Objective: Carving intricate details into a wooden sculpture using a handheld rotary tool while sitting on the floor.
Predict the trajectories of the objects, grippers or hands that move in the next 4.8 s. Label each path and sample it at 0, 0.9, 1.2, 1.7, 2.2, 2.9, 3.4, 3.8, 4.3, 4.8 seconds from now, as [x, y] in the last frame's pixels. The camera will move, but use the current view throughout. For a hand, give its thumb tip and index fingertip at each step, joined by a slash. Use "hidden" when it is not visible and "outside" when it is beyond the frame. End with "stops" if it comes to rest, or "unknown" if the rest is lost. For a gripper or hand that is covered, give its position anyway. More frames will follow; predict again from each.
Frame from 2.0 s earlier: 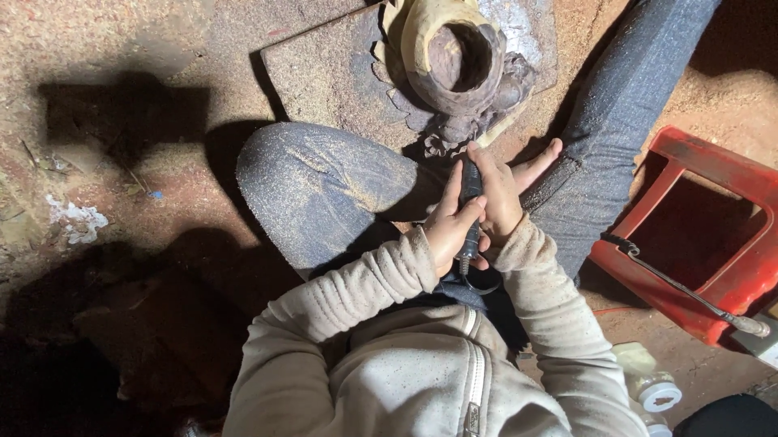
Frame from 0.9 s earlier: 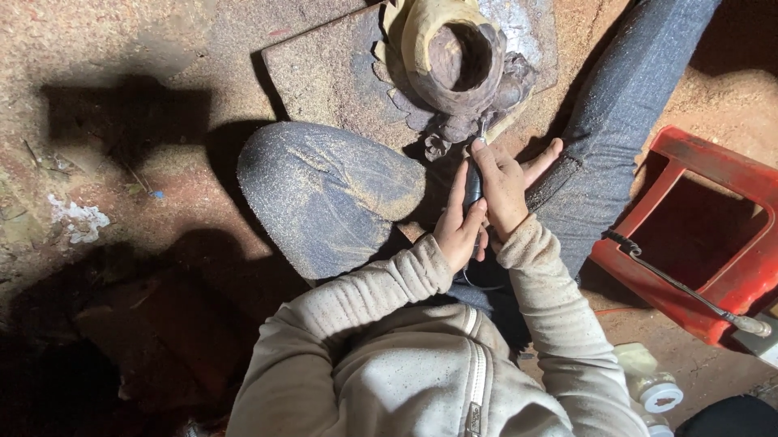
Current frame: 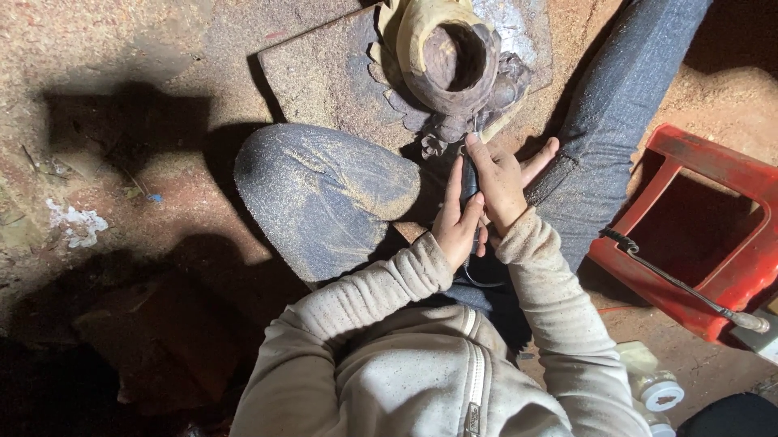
black handheld rotary tool: [469, 192] [467, 193] [466, 194] [467, 195] [479, 192] stops
left hand: [477, 197]/[458, 161] [475, 196]/[458, 159] [472, 200]/[454, 164] [474, 200]/[456, 164] [488, 198]/[468, 158] [491, 191]/[467, 152] stops
right hand: [466, 140]/[462, 166] [464, 141]/[462, 166] [461, 144]/[463, 165] [463, 146]/[462, 170] [482, 142]/[469, 170] [484, 133]/[470, 153] [482, 136]/[468, 163] [491, 129]/[473, 161] [493, 131]/[475, 150] [488, 130]/[467, 156]

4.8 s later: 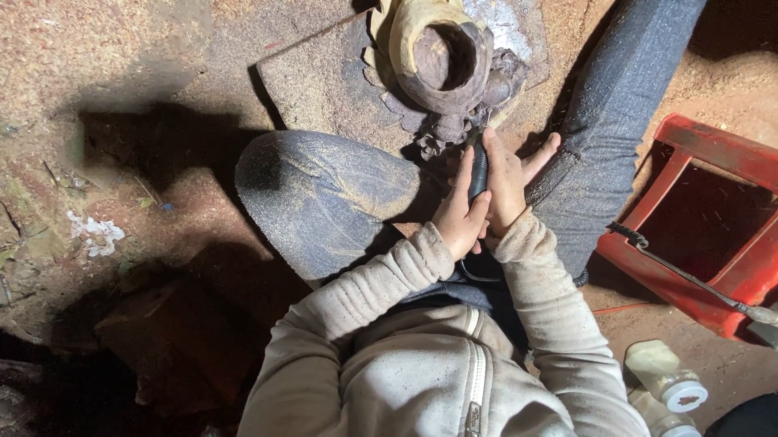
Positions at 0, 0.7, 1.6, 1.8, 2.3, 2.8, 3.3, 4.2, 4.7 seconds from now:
black handheld rotary tool: [479, 186] [488, 181] [496, 183] [493, 186] [500, 184] [507, 180] [507, 180] [505, 180] [503, 214]
left hand: [488, 195]/[469, 150] [499, 188]/[472, 149] [506, 197]/[478, 150] [501, 203]/[476, 153] [512, 197]/[479, 155] [520, 192]/[482, 155] [521, 190]/[482, 155] [518, 194]/[484, 155] [511, 233]/[488, 185]
right hand: [484, 129]/[465, 156] [490, 127]/[474, 144] [496, 128]/[485, 142] [498, 132]/[483, 149] [497, 131]/[484, 152] [498, 135]/[491, 159] [496, 130]/[494, 164] [499, 141]/[485, 153] [501, 164]/[486, 188]

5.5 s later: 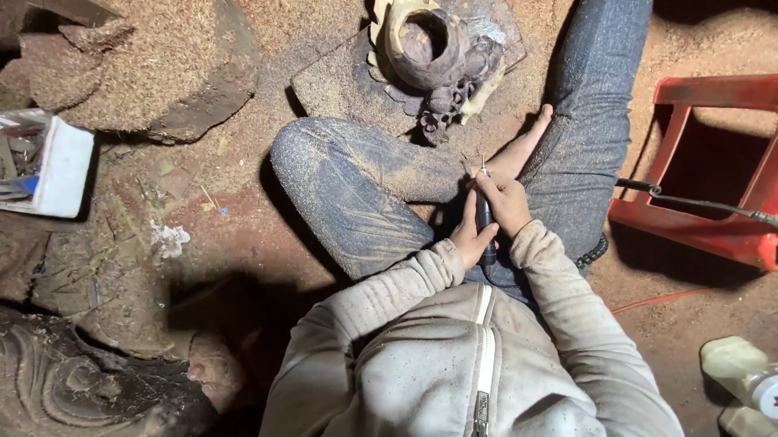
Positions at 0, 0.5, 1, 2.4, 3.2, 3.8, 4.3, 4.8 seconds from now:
black handheld rotary tool: [484, 216] [482, 217] [469, 201] [472, 189] [471, 186] [469, 181] [469, 182] [476, 187]
left hand: [494, 227]/[472, 191] [497, 228]/[474, 191] [479, 196]/[451, 174] [480, 187]/[451, 170] [481, 184]/[452, 170] [478, 181]/[449, 165] [476, 182]/[449, 166] [483, 189]/[455, 171]
right hand: [476, 175]/[479, 197] [475, 175]/[478, 199] [447, 162]/[464, 174] [444, 156]/[465, 164] [441, 157]/[463, 163] [435, 150]/[459, 161] [435, 151]/[459, 161] [449, 156]/[466, 161]

